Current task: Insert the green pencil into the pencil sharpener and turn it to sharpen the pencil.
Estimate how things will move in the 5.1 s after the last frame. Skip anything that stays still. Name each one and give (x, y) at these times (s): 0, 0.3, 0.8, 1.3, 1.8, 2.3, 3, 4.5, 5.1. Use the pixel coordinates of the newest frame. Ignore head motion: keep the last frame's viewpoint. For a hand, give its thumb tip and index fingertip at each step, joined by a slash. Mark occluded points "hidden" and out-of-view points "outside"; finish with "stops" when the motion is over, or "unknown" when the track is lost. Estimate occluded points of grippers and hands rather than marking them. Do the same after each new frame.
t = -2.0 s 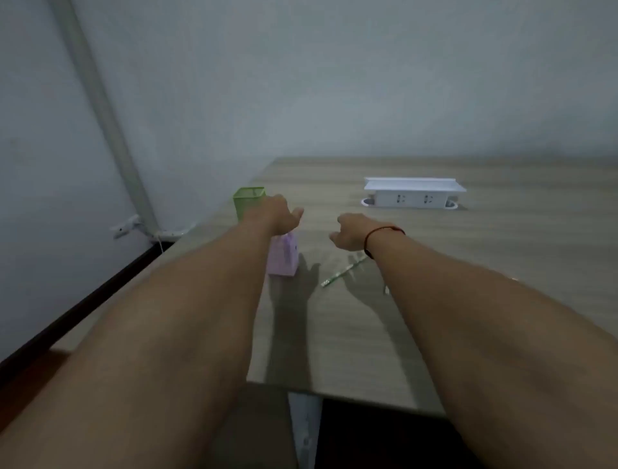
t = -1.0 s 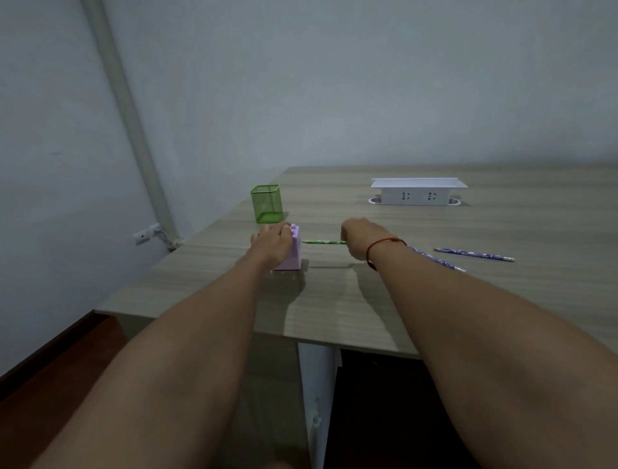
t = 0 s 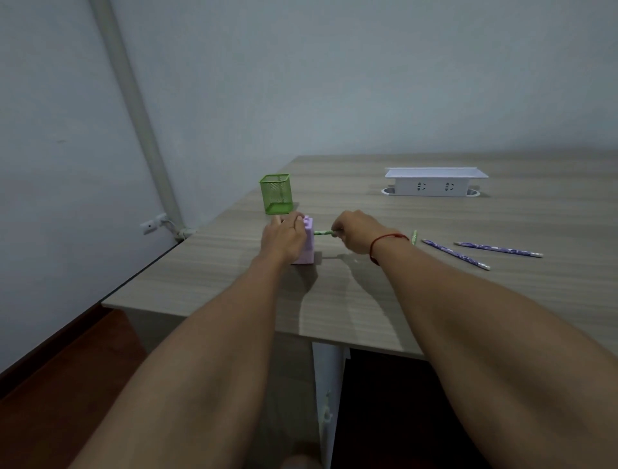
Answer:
green patterned pencil: (329, 233) (325, 235) (360, 230) stops
left hand: (293, 216)/(299, 216) (297, 217)/(304, 217) (289, 239)/(286, 235) (286, 257)/(285, 262) (288, 256)/(283, 257) (278, 219)/(281, 218) (279, 219)/(278, 222) (277, 220)/(287, 218) (280, 222)/(280, 220)
right hand: (341, 232)/(333, 234) (340, 236)/(332, 239) (332, 250)/(317, 208) (293, 243)/(300, 227) (294, 242)/(300, 226) (297, 238)/(300, 226) (295, 242)/(301, 228) (296, 238)/(298, 224) (293, 242)/(299, 227)

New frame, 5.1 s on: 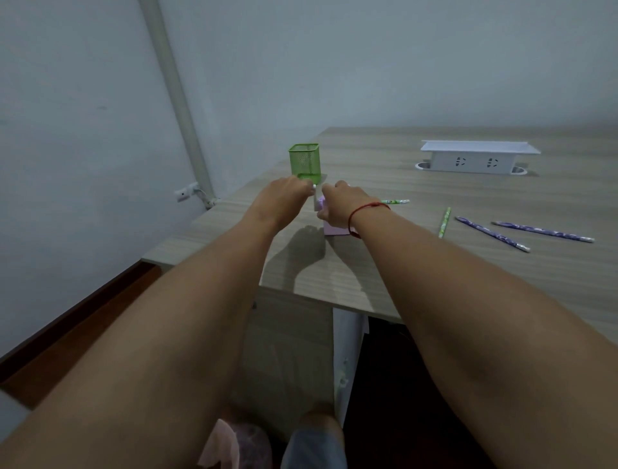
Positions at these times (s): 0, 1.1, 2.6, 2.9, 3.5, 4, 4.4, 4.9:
left hand: (308, 190)/(307, 188) (312, 223)/(306, 222) (301, 224)/(305, 221) (311, 232)/(308, 235) (308, 197)/(306, 200) (306, 183)/(305, 185) (307, 203)/(307, 203) (305, 210)/(306, 210)

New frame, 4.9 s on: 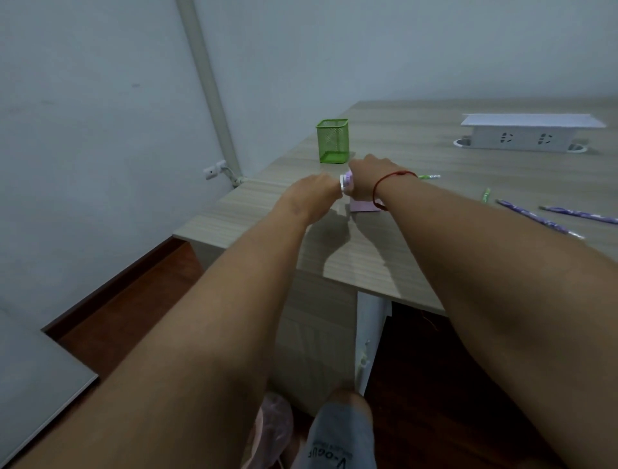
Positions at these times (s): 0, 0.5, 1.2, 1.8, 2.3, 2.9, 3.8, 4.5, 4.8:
left hand: (332, 190)/(333, 190) (339, 204)/(336, 205) (337, 155)/(338, 155) (329, 188)/(334, 184) (335, 204)/(336, 207) (340, 152)/(334, 156) (336, 199)/(332, 202) (329, 167)/(330, 165) (335, 201)/(335, 200)

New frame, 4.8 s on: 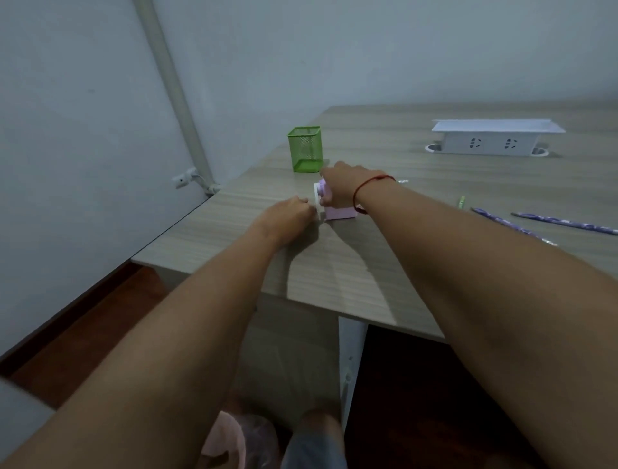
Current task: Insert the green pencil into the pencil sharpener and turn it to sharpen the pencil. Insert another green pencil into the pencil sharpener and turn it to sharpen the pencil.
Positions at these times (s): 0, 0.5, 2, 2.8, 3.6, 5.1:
pink crank pencil sharpener: (338, 199) (339, 195) (335, 203) (369, 204) (369, 204) (363, 204)
green patterned pencil: (402, 181) hidden (414, 172) (441, 231) (423, 229) (423, 229)
green patterned pencil: (462, 202) (462, 202) (462, 202) hidden (439, 201) (434, 206)
left hand: (311, 215)/(311, 213) (310, 206)/(307, 205) (332, 172)/(330, 182) (369, 171)/(368, 183) (365, 171)/(363, 190) (339, 175)/(336, 153)
right hand: (320, 198)/(327, 184) (347, 162)/(349, 162) (439, 171)/(430, 166) (457, 202)/(454, 195) (465, 190)/(443, 186) (408, 189)/(385, 165)

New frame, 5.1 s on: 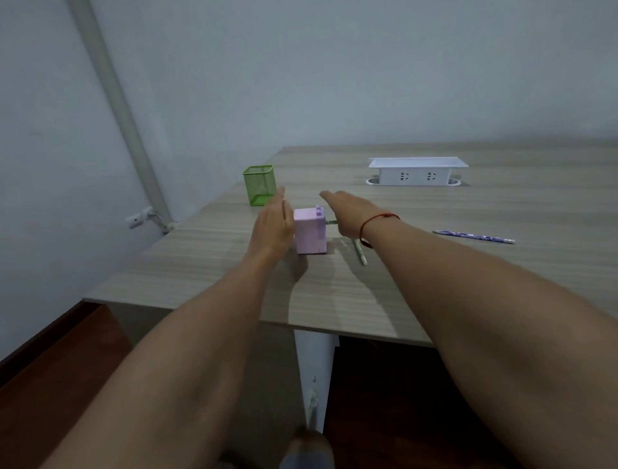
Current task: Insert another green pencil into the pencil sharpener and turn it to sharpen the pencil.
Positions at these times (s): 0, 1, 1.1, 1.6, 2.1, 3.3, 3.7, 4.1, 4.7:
left hand: (287, 206)/(283, 188) (275, 209)/(280, 208) (282, 201)/(282, 201) (275, 225)/(280, 226) (285, 248)/(284, 250) (276, 227)/(276, 231) (285, 246)/(282, 248) (287, 239)/(284, 236) (280, 200)/(277, 199)
right hand: (345, 216)/(325, 196) (294, 220)/(300, 208) stops

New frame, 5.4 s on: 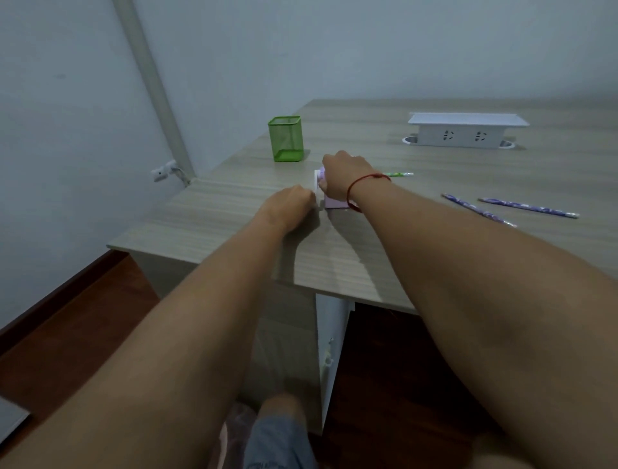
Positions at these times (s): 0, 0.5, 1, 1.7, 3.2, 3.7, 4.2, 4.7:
left hand: (311, 207)/(306, 209) (306, 188)/(302, 188) (302, 158)/(304, 162) (298, 156)/(304, 156) (309, 149)/(303, 152) (303, 176)/(309, 177) (303, 180)/(308, 179) (310, 201)/(307, 203)

